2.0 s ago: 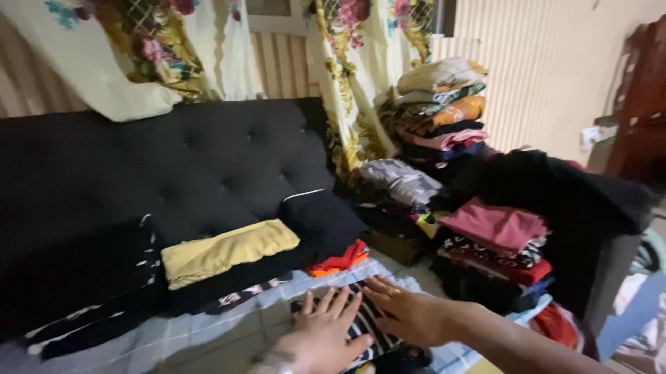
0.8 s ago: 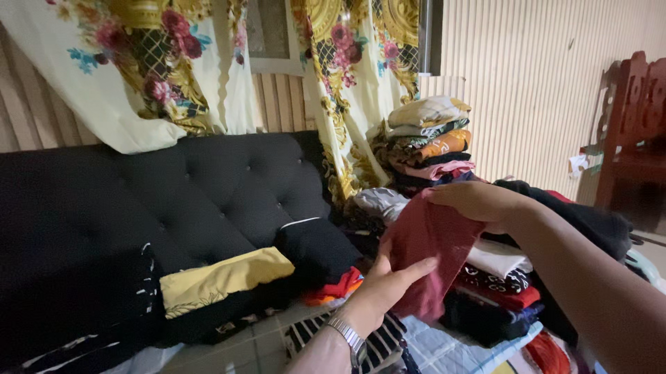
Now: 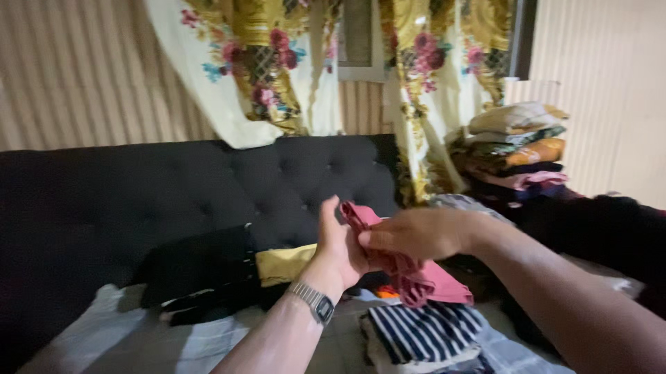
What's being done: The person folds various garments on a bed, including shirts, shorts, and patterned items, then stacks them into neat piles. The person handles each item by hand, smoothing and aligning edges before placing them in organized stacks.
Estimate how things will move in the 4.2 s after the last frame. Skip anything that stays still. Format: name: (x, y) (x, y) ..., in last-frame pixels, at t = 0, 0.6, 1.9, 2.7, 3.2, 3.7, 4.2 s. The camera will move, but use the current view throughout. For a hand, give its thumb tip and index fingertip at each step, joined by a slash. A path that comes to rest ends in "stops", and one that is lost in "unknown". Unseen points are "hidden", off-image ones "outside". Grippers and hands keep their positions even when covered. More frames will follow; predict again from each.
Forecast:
dusty pink ribbed garment: (408, 268) (274, 297) (297, 352) (275, 340) stops
white folded garment: (619, 284) (619, 284) (619, 284) (553, 253) (470, 237) (417, 287) (433, 300)
left hand: (336, 209)/(373, 223) (258, 240)/(264, 242) (308, 287)/(295, 281) (512, 258)/(507, 264) (408, 213)/(447, 240) (395, 295)/(382, 287) (415, 303)/(408, 286)
right hand: (382, 239)/(388, 250) (333, 250)/(331, 254) (265, 370)/(272, 343) (569, 276)/(538, 256) (485, 252)/(474, 244) (447, 323)/(406, 307) (421, 307)/(417, 281)

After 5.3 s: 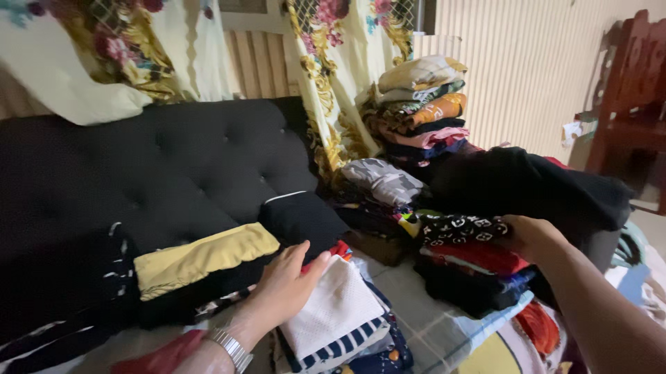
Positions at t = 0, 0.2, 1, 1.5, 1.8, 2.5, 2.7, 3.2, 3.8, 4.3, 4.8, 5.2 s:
black shirt with white monogram pattern: (465, 230) (446, 212) (318, 248) (319, 281) (331, 300) (331, 300) (331, 300) (331, 300) (331, 300) (331, 300) (331, 300) (357, 297)
bundle of striped and navy printed clothes: (343, 351) (343, 351) (343, 351) (343, 351) (343, 351) (343, 351) (343, 351) (343, 351) (343, 351) (343, 351) (343, 351) (363, 370)
red shorts with yellow mark: (479, 257) (479, 257) (479, 257) (479, 257) (479, 257) (479, 257) (479, 257) (476, 246) (434, 208) (475, 253) (474, 246) (479, 253)
bundle of dark and blue folded clothes: (473, 287) (473, 287) (473, 287) (473, 287) (473, 287) (473, 287) (473, 287) (473, 287) (473, 287) (473, 287) (473, 287) (457, 293)
left hand: (326, 256)/(303, 242) (333, 226)/(327, 233) (307, 238)/(312, 234) (296, 286)/(268, 275) (297, 277)/(229, 252) (352, 316)/(318, 269) (357, 294)/(322, 257) (299, 238)/(269, 245) (286, 249)/(261, 256) (298, 266)/(262, 269) (302, 293)/(310, 311) (328, 293)/(335, 309)
right hand: (500, 212)/(498, 219) (479, 189)/(481, 186) (353, 222)/(345, 223) (369, 266)/(369, 226) (367, 237)/(376, 219) (343, 284)/(333, 259) (431, 244)/(429, 234) (510, 240)/(503, 240) (471, 185)/(471, 165) (511, 263)/(506, 239) (489, 320)/(446, 260) (472, 296)/(436, 278)

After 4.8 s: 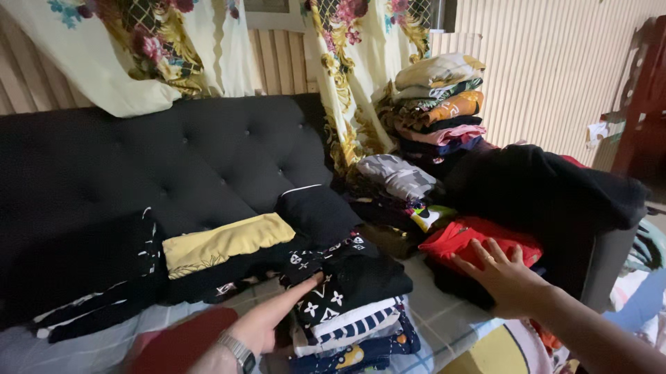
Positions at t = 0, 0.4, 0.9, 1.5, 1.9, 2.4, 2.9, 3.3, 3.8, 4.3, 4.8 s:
white folded garment: (352, 317) (352, 317) (352, 317) (222, 208) (301, 198) (322, 300) (307, 310) (307, 310) (307, 310) (307, 310) (331, 346)
black shirt with white monogram pattern: (346, 278) (363, 281) (279, 217) (186, 170) (263, 168) (272, 272) (258, 287) (258, 287) (258, 287) (258, 287) (296, 307)
bundle of striped and navy printed clothes: (356, 340) (366, 349) (296, 290) (191, 273) (264, 280) outside outside outside outside outside outside
red shorts with yellow mark: (479, 242) (483, 248) (429, 258) outside outside outside outside outside outside outside outside
bundle of dark and blue folded clothes: (466, 286) (463, 287) (396, 294) outside outside outside outside hidden hidden hidden hidden
left hand: (312, 279)/(319, 298) (336, 281)/(343, 296) (248, 221)/(260, 228) (171, 177)/(194, 181) (226, 180)/(248, 183) (262, 271)/(279, 292) (234, 266)/(223, 283) (264, 234)/(260, 235) (267, 281)/(245, 256) (253, 306)/(267, 314) outside/(260, 309)
right hand: (491, 313)/(450, 254) (476, 290)/(441, 272) (405, 295)/(390, 269) (294, 307)/(286, 289) (388, 188)/(340, 214) (353, 247)/(332, 264) (369, 212)/(366, 230) (276, 247)/(277, 224) (310, 259)/(304, 246) (336, 256)/(332, 287) (354, 284)/(350, 274)

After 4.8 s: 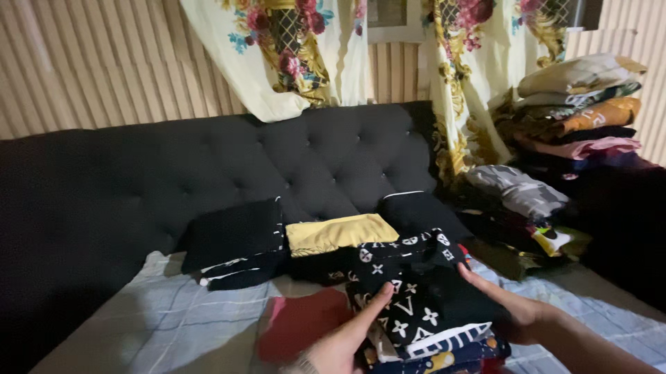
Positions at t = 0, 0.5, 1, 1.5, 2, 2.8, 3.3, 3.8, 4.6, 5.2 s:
white folded garment: (447, 335) (450, 316) (259, 196) (139, 248) (149, 238) (125, 249) stops
black shirt with white monogram pattern: (421, 289) (424, 273) (246, 156) (137, 213) (148, 216) (136, 225) stops
bundle of striped and navy printed clothes: (442, 353) (429, 333) (227, 212) (129, 254) (143, 250) (129, 262) stops
red shorts with yellow mark: (489, 367) (339, 291) (224, 232) (126, 270) (144, 267) (139, 279) (136, 286) stops
bundle of dark and blue folded clothes: hidden hidden (186, 240) (113, 268) (123, 265) hidden hidden hidden hidden hidden
black garment with white trim: (419, 213) (419, 213) (419, 213) (419, 213) (419, 213) (419, 213) (419, 213) (412, 191) (451, 295) (415, 320)
left hand: (372, 371)/(387, 285) (393, 308)/(385, 281) (192, 159)/(231, 161) (101, 223)/(113, 225) (112, 213)/(119, 234) (200, 193)/(194, 200) (381, 225)/(381, 227) (399, 222)/(392, 235) (420, 275)/(419, 264) (447, 328)/(420, 288)
right hand: (467, 283)/(457, 275) (486, 316)/(471, 258) (304, 147)/(296, 166) (171, 207)/(172, 229) (169, 204)/(172, 226) (266, 186)/(274, 199) (430, 222)/(442, 212) (426, 209)/(433, 213) (462, 257)/(453, 280) (437, 365)/(415, 326)

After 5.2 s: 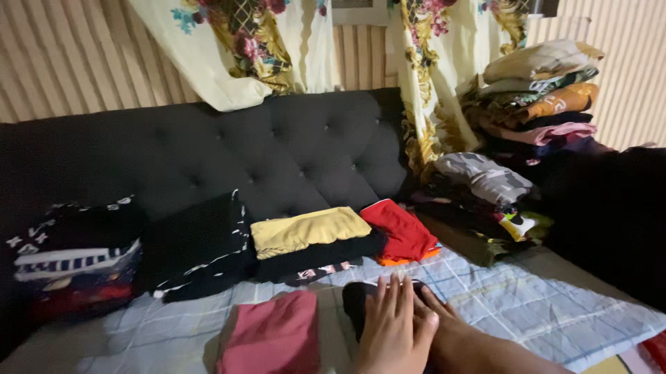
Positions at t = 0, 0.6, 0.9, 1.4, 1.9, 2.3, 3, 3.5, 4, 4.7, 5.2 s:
red garment with white trim: (400, 229) (400, 229) (400, 229) (400, 229) (433, 216) (369, 230) (123, 227) (93, 205) (85, 212) stops
red cartoon-print garment: hidden hidden hidden hidden (382, 216) (382, 216) (382, 216) (382, 216) (382, 216) (382, 216) (403, 215)
left hand: (432, 320)/(402, 279) (407, 319)/(402, 310) (406, 318)/(401, 310) (403, 315)/(399, 307) (373, 216)/(380, 229) (355, 205)/(370, 202) (102, 250)/(119, 210) (74, 201)/(60, 197) (92, 203)/(62, 192) (345, 215)/(347, 205) (373, 237)/(373, 236)
right hand: (422, 357)/(398, 317) (390, 265)/(387, 229) (395, 254)/(381, 236) (392, 247)/(392, 231) (464, 193)/(441, 206) (383, 229)/(366, 212) (161, 195)/(166, 199) (114, 192)/(125, 182) (136, 184)/(152, 181) (386, 198)/(390, 192) (390, 267)/(385, 240)

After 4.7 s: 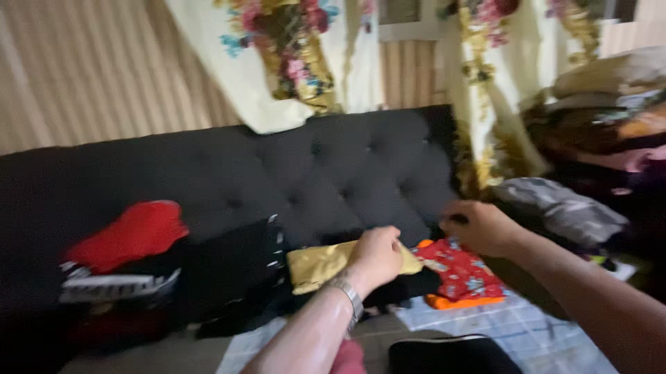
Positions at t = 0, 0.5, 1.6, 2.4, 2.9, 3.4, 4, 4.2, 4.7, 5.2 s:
red cartoon-print garment: (460, 270) (468, 251) (556, 298) (541, 258) (401, 322) outside outside stops
bright orange garment: (463, 301) (463, 301) (463, 301) (463, 301) (463, 301) (463, 301) (463, 301) (463, 301) (449, 258) (477, 267)
left hand: (396, 244)/(397, 232) (425, 268)/(425, 267) (500, 225)/(519, 238) (400, 247)/(409, 258) (320, 226)/(346, 242) (291, 318)/(271, 295) outside/(316, 349) outside/(335, 358) (396, 323)/(384, 288) (394, 289)/(408, 307)
right hand: (444, 226)/(446, 218) (444, 303)/(438, 271) (546, 241)/(505, 259) (534, 226)/(527, 232) (387, 278)/(378, 274) (318, 372)/(306, 350) outside/(325, 346) outside/(337, 338) (439, 298)/(448, 288) (474, 238)/(472, 240)

